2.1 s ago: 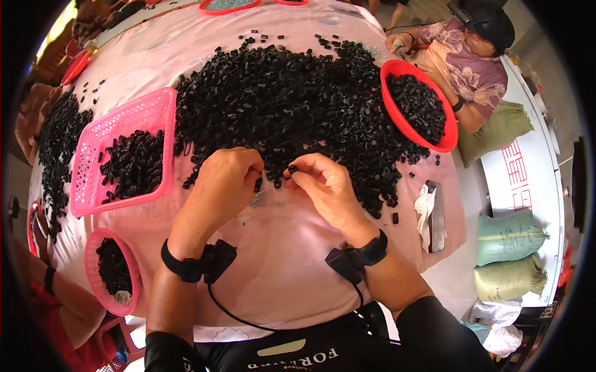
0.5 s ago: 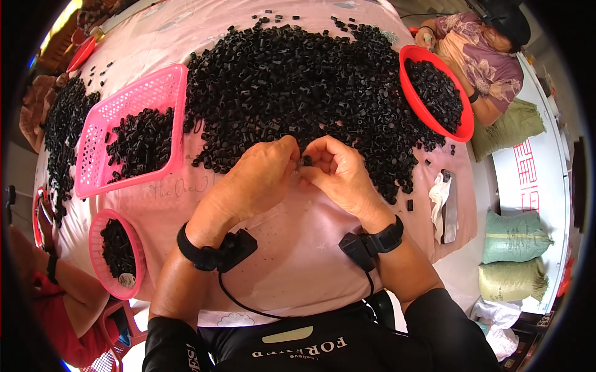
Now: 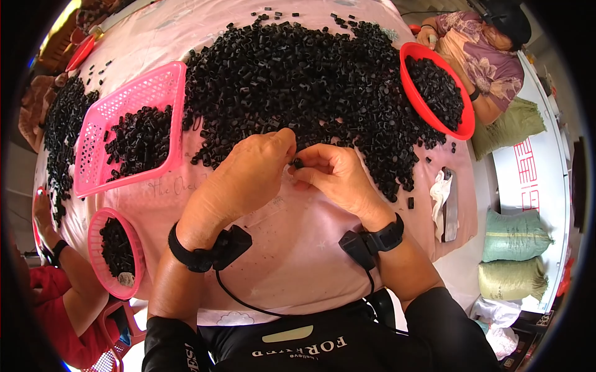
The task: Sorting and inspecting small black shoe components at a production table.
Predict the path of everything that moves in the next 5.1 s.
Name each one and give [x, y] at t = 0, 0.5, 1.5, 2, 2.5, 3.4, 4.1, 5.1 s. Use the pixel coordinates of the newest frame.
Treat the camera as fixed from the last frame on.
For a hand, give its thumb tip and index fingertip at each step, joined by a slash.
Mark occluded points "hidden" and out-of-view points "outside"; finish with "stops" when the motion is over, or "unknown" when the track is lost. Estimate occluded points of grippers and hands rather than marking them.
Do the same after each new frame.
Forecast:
small black plastic clip piece: [297, 164] [300, 159] [322, 133] [321, 136] [313, 140] [310, 150] [309, 156] hidden
left hand: [287, 155]/[286, 155] [290, 154]/[291, 151] [280, 176]/[285, 175] [287, 165]/[292, 159] [286, 146]/[290, 137] [308, 161]/[315, 133] [312, 167]/[309, 155] [270, 152]/[272, 141]
right hand: [296, 171]/[294, 163] [301, 165]/[294, 160] [321, 138]/[316, 133] [319, 140]/[313, 132] [313, 145]/[307, 139] [316, 143]/[304, 146] [314, 148]/[303, 158] [316, 139]/[305, 141]

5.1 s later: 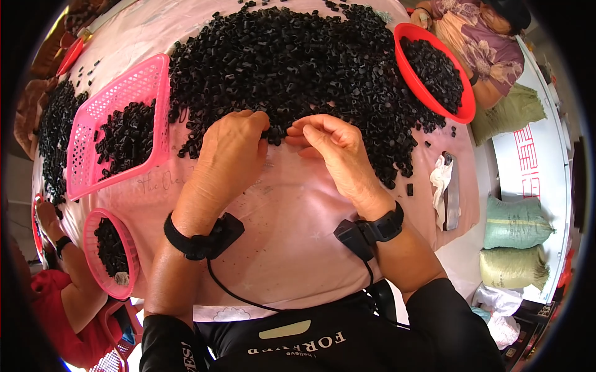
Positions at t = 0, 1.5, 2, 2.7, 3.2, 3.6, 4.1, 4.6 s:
left hand: [258, 140]/[260, 129] [269, 136]/[277, 129] [282, 136]/[287, 130] [259, 138]/[265, 131] [273, 133]/[274, 121] [287, 131]/[290, 126] [294, 151]/[302, 120] [296, 155]/[301, 123]
right hand: [306, 124]/[295, 127] [294, 148]/[288, 132] [291, 152]/[285, 130] [294, 147]/[287, 128] [294, 146]/[290, 132] [298, 137]/[288, 131] [304, 130]/[296, 133] [304, 128]/[294, 134]

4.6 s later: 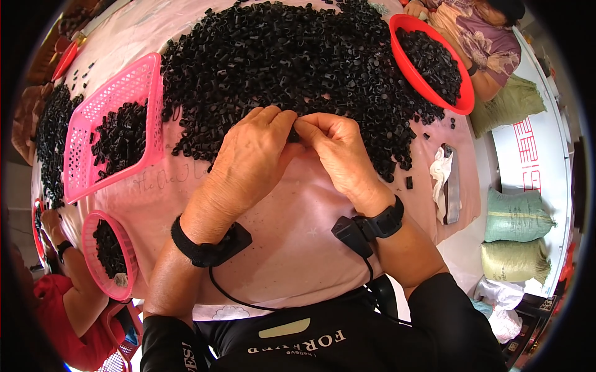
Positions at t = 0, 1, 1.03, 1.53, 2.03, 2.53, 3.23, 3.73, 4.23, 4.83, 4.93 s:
small black plastic clip piece: [293, 135] [285, 134] [285, 134] [287, 135] [174, 67] hidden hidden hidden hidden hidden hidden
left hand: [291, 149]/[295, 116] [287, 147]/[286, 119] [288, 146]/[286, 119] [288, 145]/[282, 131] [189, 73]/[175, 57] [265, 139]/[275, 123] [252, 128]/[262, 102] [244, 119]/[260, 102] [263, 132]/[277, 118] [261, 127]/[275, 110] [257, 127]/[269, 108]
right hand: [298, 122]/[289, 128] [292, 132]/[286, 138] [292, 131]/[287, 138] [292, 131]/[289, 139] [311, 109]/[301, 113] [307, 114]/[296, 114] [316, 111]/[306, 96] [333, 101]/[324, 87] [324, 106]/[312, 88] [319, 107]/[310, 92] [328, 103]/[320, 90]

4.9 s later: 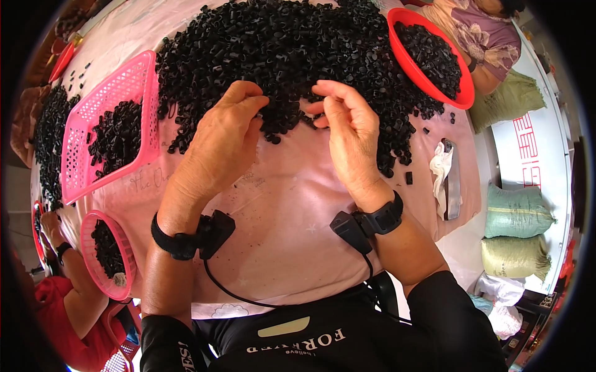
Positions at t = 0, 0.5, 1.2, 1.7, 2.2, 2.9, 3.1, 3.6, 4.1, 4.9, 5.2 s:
small black plastic clip piece: hidden hidden [306, 113] [296, 116] [297, 113] [284, 125] [282, 128] [282, 127] [283, 128] [290, 118] [289, 119]
left hand: [254, 123]/[266, 104] [263, 133]/[273, 111] [239, 119]/[249, 108] [238, 150]/[243, 146] [246, 152]/[248, 147] [255, 129]/[265, 120] [264, 124]/[274, 115] [265, 123]/[276, 116] [273, 125]/[286, 119] [240, 136]/[249, 127] [245, 145]/[252, 138]
right hand: [325, 98]/[317, 84] [317, 102]/[309, 90] [314, 100]/[302, 97] [298, 114]/[293, 99] [294, 118]/[289, 106] [283, 135]/[279, 121] [283, 137]/[277, 125] [283, 136]/[276, 124] [285, 138]/[279, 127] [288, 126]/[284, 115] [285, 126]/[283, 115]

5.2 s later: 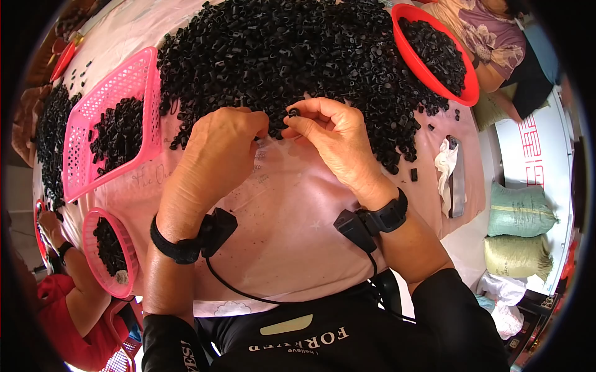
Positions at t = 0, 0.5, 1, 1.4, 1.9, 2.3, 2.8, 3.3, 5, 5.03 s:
small black plastic clip piece: [293, 113] [291, 116] [287, 121] [283, 124] [289, 116] [287, 119] [285, 121] [290, 118] [300, 115] [300, 115]
left hand: [249, 140]/[256, 133] [252, 125]/[262, 117] [275, 117]/[283, 115] [272, 116]/[280, 113] [280, 113]/[282, 106] [278, 109]/[281, 105] [279, 108]/[280, 104] [281, 105]/[281, 102] [300, 128]/[300, 97] [302, 127]/[302, 96]
right hand: [290, 121]/[288, 110] [289, 124]/[286, 115] [285, 131]/[282, 124] [283, 132]/[281, 122] [286, 123]/[283, 119] [287, 124]/[282, 117] [286, 127]/[282, 121] [287, 125]/[280, 119] [304, 110]/[291, 117] [305, 109]/[293, 117]

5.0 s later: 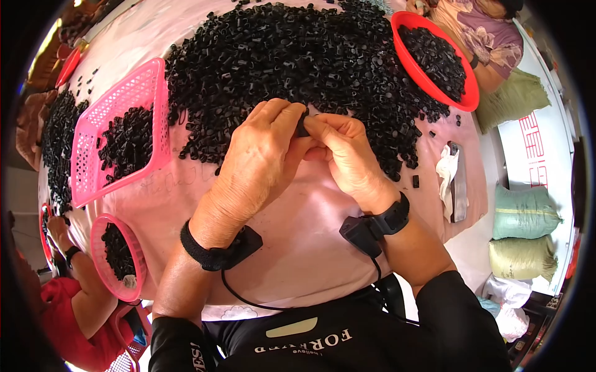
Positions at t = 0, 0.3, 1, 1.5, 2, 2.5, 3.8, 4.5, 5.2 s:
small black plastic clip piece: [302, 126] [301, 126] [303, 129] [239, 85] hidden hidden hidden hidden hidden
left hand: [303, 138]/[302, 108] [299, 136]/[301, 106] [304, 137]/[306, 106] [247, 97]/[238, 73] [258, 129]/[268, 121] [264, 143]/[273, 132] [275, 128]/[282, 121] [288, 124]/[295, 118] [284, 125]/[290, 121]
right hand: [306, 120]/[294, 128] [310, 116]/[295, 127] [310, 115]/[295, 126] [321, 101]/[298, 116] [311, 108]/[297, 124] [301, 119]/[290, 136] [292, 140]/[285, 121] stops

